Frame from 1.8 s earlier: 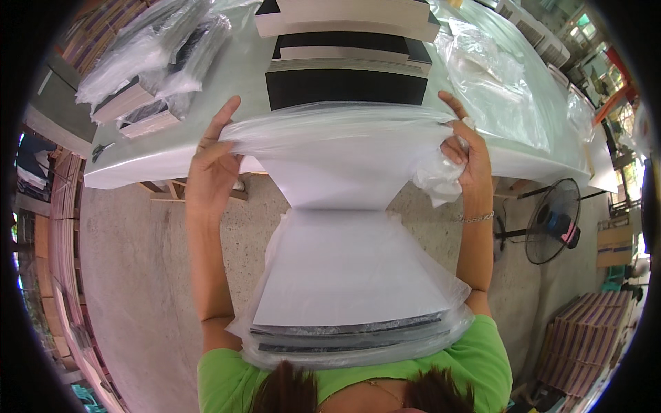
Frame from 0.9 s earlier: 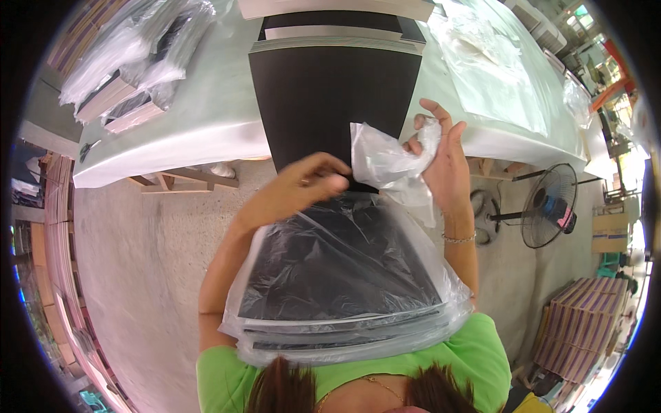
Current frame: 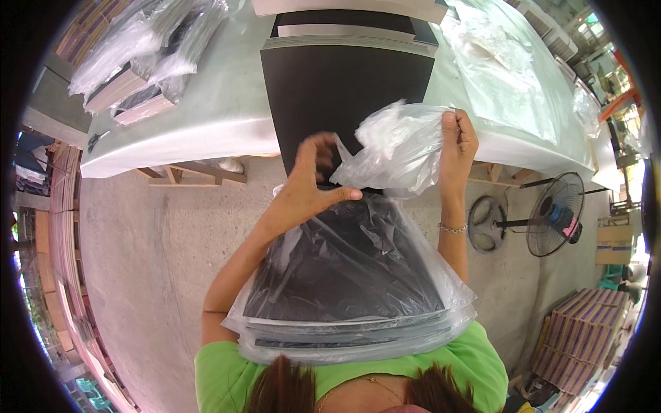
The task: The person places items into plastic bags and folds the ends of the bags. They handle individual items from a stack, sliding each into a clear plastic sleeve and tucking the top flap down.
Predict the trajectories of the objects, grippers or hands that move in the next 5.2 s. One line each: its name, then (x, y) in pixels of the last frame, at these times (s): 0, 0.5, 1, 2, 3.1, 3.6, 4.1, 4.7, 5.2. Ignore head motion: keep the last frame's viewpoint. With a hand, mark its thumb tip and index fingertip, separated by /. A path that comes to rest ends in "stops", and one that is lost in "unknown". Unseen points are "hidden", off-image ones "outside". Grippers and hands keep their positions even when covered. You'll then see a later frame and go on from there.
bunch of clear plastic bags: (398, 148) (389, 133) (398, 140) (349, 181) (351, 176) (348, 153) (345, 156) (504, 202) (414, 183)
clear plastic bag: hidden hidden hidden hidden hidden hidden hidden (373, 170) (366, 192)
left hand: (355, 181)/(339, 141) (344, 154)/(333, 126) (325, 134)/(339, 139) (317, 168)/(330, 146) (343, 174)/(346, 171) (336, 174)/(341, 178) (331, 174)/(337, 178) (286, 166)/(293, 170) (341, 194)/(338, 190)
right hand: (450, 112)/(441, 122) (456, 112)/(447, 119) (458, 161)/(457, 154) (381, 133)/(371, 130) (398, 142)/(414, 136) (356, 178)/(361, 156) (367, 175)/(366, 161) (561, 207)/(558, 195) (394, 194)/(407, 177)

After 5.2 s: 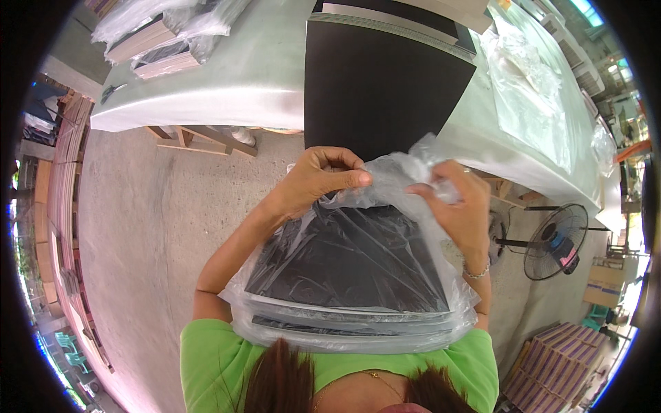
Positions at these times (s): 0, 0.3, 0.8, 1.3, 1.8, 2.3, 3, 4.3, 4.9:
bunch of clear plastic bags: (439, 181) (423, 172) (418, 187) (424, 178) (415, 201) (438, 224) (442, 209) (465, 167) (426, 206)
clear plastic bag: (390, 181) (365, 191) (365, 184) (359, 177) (381, 196) (367, 157) (376, 161) (386, 84) (350, 243)
black and white sheet: (380, 93) (380, 93) (380, 93) (380, 93) (380, 93) (380, 93) (380, 93) (370, 137) (350, 245)
left hand: (365, 178)/(362, 174) (373, 187)/(367, 181) (350, 158)/(347, 167) (350, 155)/(352, 164) (365, 167)/(366, 166) (291, 129)/(322, 128) (289, 147)/(326, 144) (269, 78)/(286, 42) (299, 173)/(303, 172)
right hand: (417, 187)/(433, 173) (374, 196)/(370, 172) (385, 186)/(385, 173) (370, 177)/(367, 167) (390, 190)/(394, 186) (467, 170)/(431, 169) (475, 164)/(440, 157) (498, 116)/(493, 97) (421, 195)/(416, 195)

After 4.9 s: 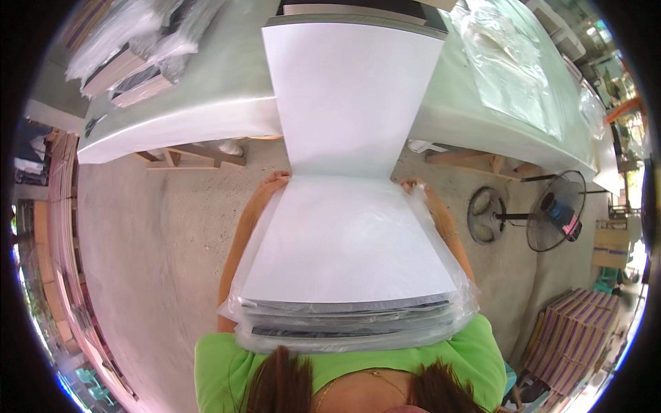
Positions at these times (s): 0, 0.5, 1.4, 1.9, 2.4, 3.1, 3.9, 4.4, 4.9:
bunch of clear plastic bags: (415, 191) (409, 164) (397, 154) (393, 159) (484, 182) (407, 186) (426, 176) (408, 179) (403, 168)
clear plastic bag: (346, 240) (343, 256) stops
black and white sheet: (346, 242) (343, 258) stops
clear plastic bag: hidden hidden hidden hidden (367, 148) (373, 190) (368, 171) (378, 194) (370, 193)
left hand: (283, 179)/(287, 177) (393, 152)/(383, 123) (364, 146)/(361, 136) (355, 146)/(358, 154) (301, 121)/(308, 129) (377, 173)/(367, 172) (335, 133)/(335, 149) (380, 163)/(379, 179) (362, 147)/(382, 167)
right hand: (409, 181)/(403, 182) (498, 114)/(427, 81) (456, 110)/(423, 86) (419, 118)/(410, 110) (521, 172)/(511, 167) (383, 178)/(378, 154) (400, 168)/(406, 160) (384, 172)/(384, 165) (374, 165)/(378, 161)

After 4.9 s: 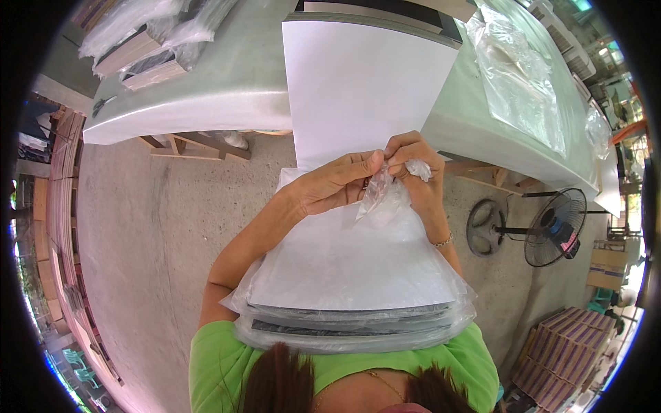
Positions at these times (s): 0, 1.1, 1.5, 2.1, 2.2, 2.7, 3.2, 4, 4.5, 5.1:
bunch of clear plastic bags: (415, 172) (413, 176) (417, 179) (400, 177) (402, 177) (433, 169) (430, 194) (475, 215) (443, 208) (425, 147)
clear plastic bag: (380, 194) (380, 191) (379, 189) (373, 192) (375, 192) (385, 178) (383, 183) (394, 173) (364, 147) (377, 55)
black and white sheet: (366, 91) (366, 91) (366, 91) (366, 91) (366, 91) (366, 91) (366, 91) (366, 91) (366, 91) (360, 104)
left hand: (378, 147)/(395, 169) (386, 162)/(383, 179) (377, 148)/(386, 172) (369, 150)/(381, 169) (370, 149)/(382, 170) (349, 140)/(352, 156) (361, 126)/(367, 132) (300, 152)/(332, 141) (244, 147)/(273, 118) (265, 66)/(289, 21)
right hand: (387, 166)/(392, 163) (390, 169)/(388, 160) (389, 173)/(392, 167) (380, 169)/(381, 158) (380, 171)/(380, 159) (413, 154)/(417, 151) (414, 187)/(409, 189) (506, 188)/(476, 172) (475, 157)/(468, 139) (475, 85)/(473, 53)

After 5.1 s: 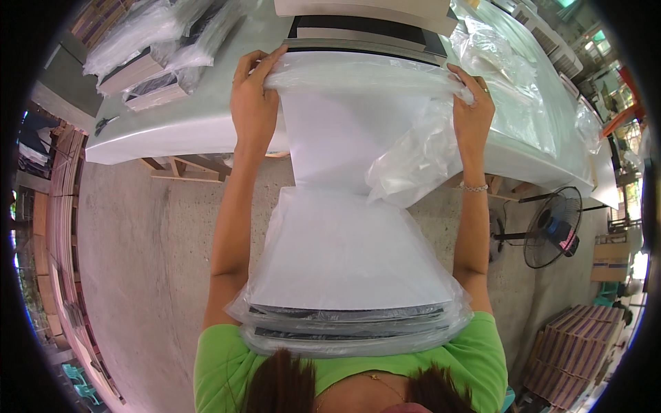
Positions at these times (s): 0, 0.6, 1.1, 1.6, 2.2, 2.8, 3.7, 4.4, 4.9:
bunch of clear plastic bags: (415, 160) (433, 221) (432, 206) (433, 189) (412, 179) (405, 173) (396, 183) stops
clear plastic bag: (364, 78) (350, 173) (343, 255) (349, 262) stops
black and white sheet: (351, 124) (351, 178) (343, 256) (349, 264) stops
left hand: (263, 91)/(284, 49) (258, 171)/(276, 150) (288, 180)/(290, 180) (416, 167)/(417, 165) (412, 172)/(403, 146) (400, 159)/(395, 152) (382, 159)/(381, 162) (384, 161)/(385, 163) (378, 165)/(376, 166)
right hand: (458, 97)/(454, 66) (443, 174)/(434, 157) (445, 169)/(438, 168) (527, 145)/(451, 98) (489, 160)/(428, 99) (456, 168)/(413, 111) (402, 156)/(392, 144) (419, 142)/(408, 138) (415, 157)/(411, 144)

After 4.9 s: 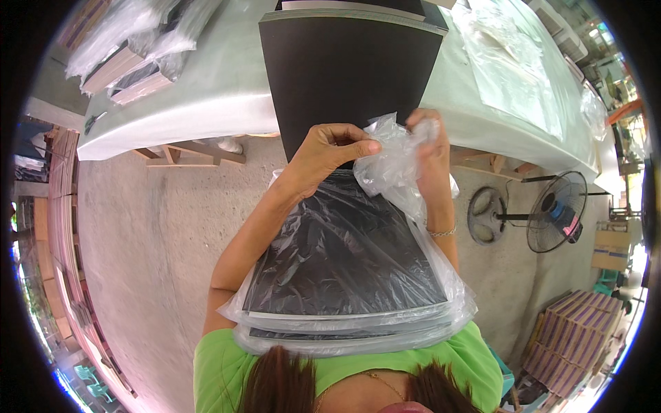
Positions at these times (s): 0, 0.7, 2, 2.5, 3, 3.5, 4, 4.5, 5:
bunch of clear plastic bags: (395, 163) (409, 154) (371, 178) (359, 167) (363, 166) (364, 163) (364, 170) (360, 173) (360, 163)
left hand: (374, 146)/(372, 146) (370, 145)/(370, 152) (362, 154)/(361, 159) (356, 150)/(359, 161) (344, 142)/(349, 158) (368, 157)/(373, 172) (352, 146)/(371, 173) (347, 140)/(369, 162) (356, 171)/(353, 172)
right hand: (415, 137)/(411, 122) (453, 119)/(440, 112) (373, 173)/(373, 145) (373, 165)/(368, 156) (385, 168)/(387, 159) (380, 169)/(379, 160) (367, 172)/(372, 162) (370, 170)/(376, 160) (375, 165)/(375, 150)

